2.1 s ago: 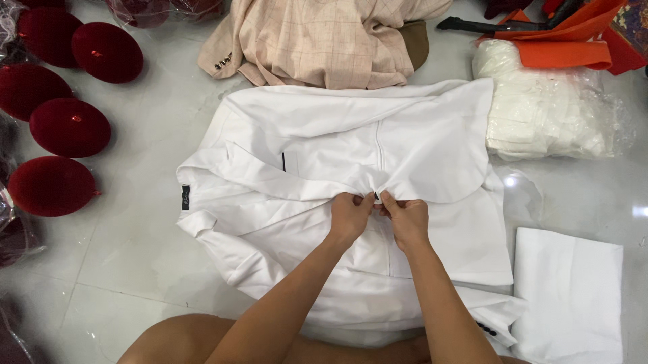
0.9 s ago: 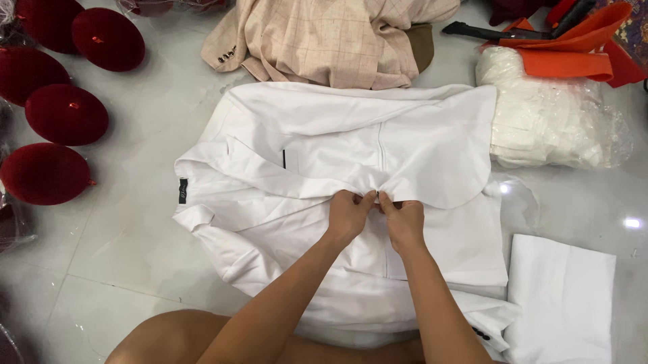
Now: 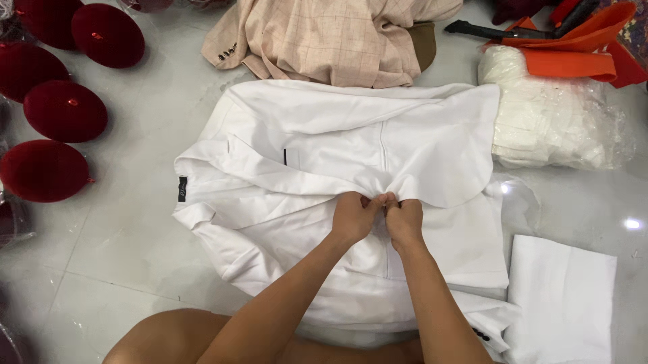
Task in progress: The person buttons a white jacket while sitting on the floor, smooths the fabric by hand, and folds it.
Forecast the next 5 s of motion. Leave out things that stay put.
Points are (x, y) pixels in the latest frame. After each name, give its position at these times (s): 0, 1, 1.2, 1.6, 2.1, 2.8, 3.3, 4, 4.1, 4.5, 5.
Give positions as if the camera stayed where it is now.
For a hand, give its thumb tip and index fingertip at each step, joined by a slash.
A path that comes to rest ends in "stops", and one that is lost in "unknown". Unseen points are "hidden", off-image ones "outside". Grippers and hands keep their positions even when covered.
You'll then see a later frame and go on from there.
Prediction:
left hand: (382, 197)/(373, 212) (354, 195)/(361, 207) (335, 178)/(345, 199) (317, 184)/(329, 198) (277, 196)/(285, 207) (279, 154)/(253, 136) (253, 151)/(238, 129) (250, 138)/(237, 114) (250, 139)/(237, 113) (250, 147)/(234, 126) (344, 275)/(343, 238)
right hand: (391, 197)/(383, 210) (403, 192)/(400, 203) (419, 200)/(415, 208) (421, 210)/(410, 218) (407, 223)/(420, 236) (350, 179)/(368, 152) (448, 188)/(470, 170) (447, 187)/(469, 168) (448, 187)/(469, 167) (448, 187)/(471, 169) (350, 250)/(359, 223)

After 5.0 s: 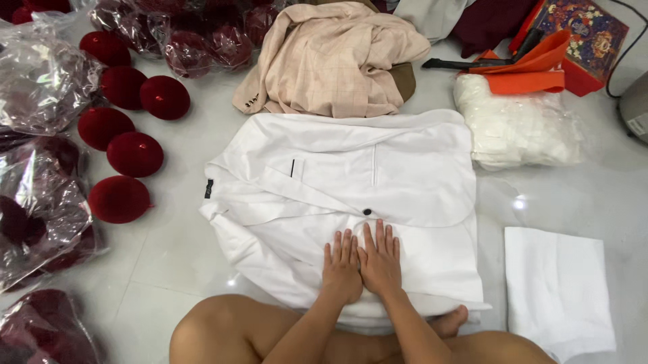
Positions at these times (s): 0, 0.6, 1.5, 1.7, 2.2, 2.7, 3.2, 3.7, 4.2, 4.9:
white suit jacket: (349, 207) (349, 225) (355, 218) (353, 218) (352, 217) (353, 221) (354, 220) (358, 220) (352, 219) (351, 219)
left hand: (356, 270)/(353, 238) (358, 313)/(338, 279) (348, 275)/(347, 287) (344, 272)/(344, 282) (339, 275)/(343, 285) (336, 292)/(343, 300) (342, 290)/(340, 304) (372, 296)/(362, 303) (366, 290)/(342, 261) (359, 275)/(337, 250)
right hand: (360, 248)/(366, 225) (351, 266)/(367, 241) (349, 257)/(364, 233) (348, 254)/(364, 232) (346, 242)/(364, 223) (350, 231)/(358, 211) (351, 215)/(359, 195) (351, 217)/(356, 196) (384, 230)/(406, 211) (458, 240)/(468, 234)

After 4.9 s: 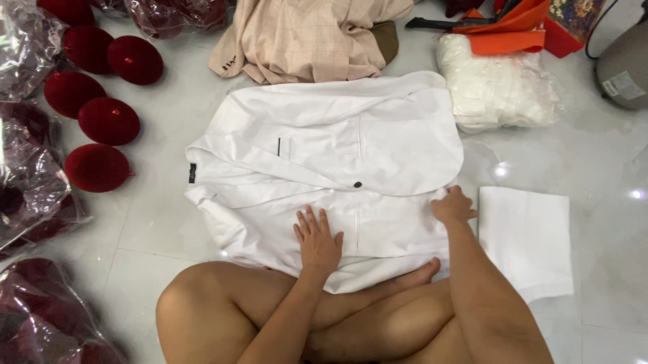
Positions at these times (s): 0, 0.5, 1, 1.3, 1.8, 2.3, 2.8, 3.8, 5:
left hand: (342, 233)/(320, 211) (342, 233)/(321, 209) (344, 244)/(320, 210) (328, 217)/(301, 201) (253, 197)/(249, 204) (247, 212)/(241, 215) (251, 254)/(235, 237) (242, 216)/(240, 212) (264, 220)/(254, 212)
right hand: (436, 199)/(446, 193) (422, 190)/(444, 178) (351, 219)/(364, 192) (343, 222)/(348, 196) (349, 219)/(360, 194) (353, 280)/(355, 260) (380, 273)/(379, 273) (406, 247)/(433, 218) (458, 195)/(472, 198)

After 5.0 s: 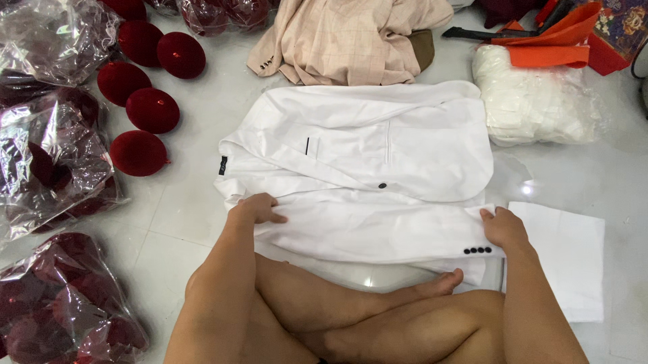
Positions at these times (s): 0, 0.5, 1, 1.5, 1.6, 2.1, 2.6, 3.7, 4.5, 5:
left hand: (286, 216)/(277, 207) (294, 204)/(285, 202) (294, 181)/(287, 187) (296, 188)/(289, 193) (296, 189)/(289, 194) (325, 193)/(317, 178) (355, 207)/(343, 184) (353, 230)/(326, 208) (282, 201)/(275, 203) (358, 230)/(336, 198)
right hand: (483, 208)/(497, 213) (469, 213)/(482, 211) (468, 223)/(482, 220) (460, 229)/(479, 227) (458, 232)/(477, 231) (437, 203)/(460, 181) (366, 224)/(384, 201) (408, 217)/(438, 211) (466, 226)/(478, 230) (387, 216)/(416, 199)

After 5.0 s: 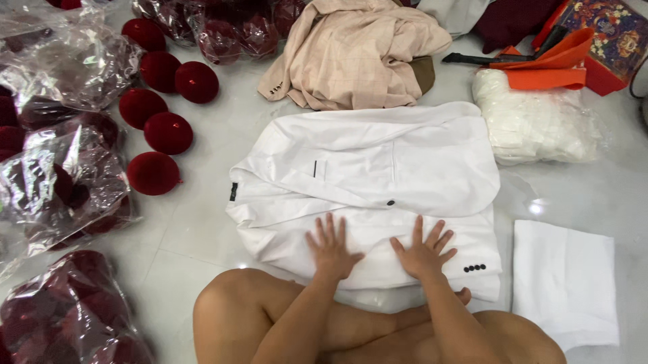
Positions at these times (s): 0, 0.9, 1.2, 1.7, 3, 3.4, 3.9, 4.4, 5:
left hand: (362, 251)/(341, 219) (371, 283)/(358, 240) (350, 280)/(316, 228) (363, 217)/(355, 212) (384, 262)/(362, 227) (345, 235)/(320, 215) (371, 266)/(351, 232) (380, 235)/(374, 208) (385, 234)/(384, 196)
right hand: (392, 236)/(420, 219) (369, 248)/(399, 230) (378, 246)/(407, 229) (378, 245)/(408, 228) (379, 244)/(409, 228) (380, 244)/(408, 228) (394, 239)/(419, 223) (383, 226)/(390, 196) (386, 215)/(386, 192)

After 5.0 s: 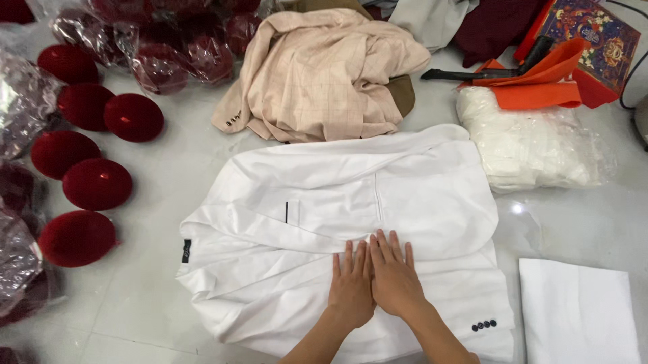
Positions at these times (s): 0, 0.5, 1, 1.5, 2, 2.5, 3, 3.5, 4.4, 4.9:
left hand: (376, 290)/(371, 248) (397, 311)/(375, 260) (395, 309)/(376, 255) (393, 308)/(376, 254) (394, 309)/(375, 253) (395, 309)/(376, 253) (395, 310)/(379, 255) (392, 311)/(378, 262) (397, 309)/(381, 258) (394, 289)/(376, 248)
right hand: (376, 269)/(373, 238) (355, 228)/(362, 202) (341, 210)/(354, 183) (339, 193)/(346, 166) (333, 203)/(342, 176) (332, 200)/(341, 171) (338, 203)/(349, 176) (340, 217)/(351, 193) (350, 224)/(361, 200) (378, 229)/(383, 202)

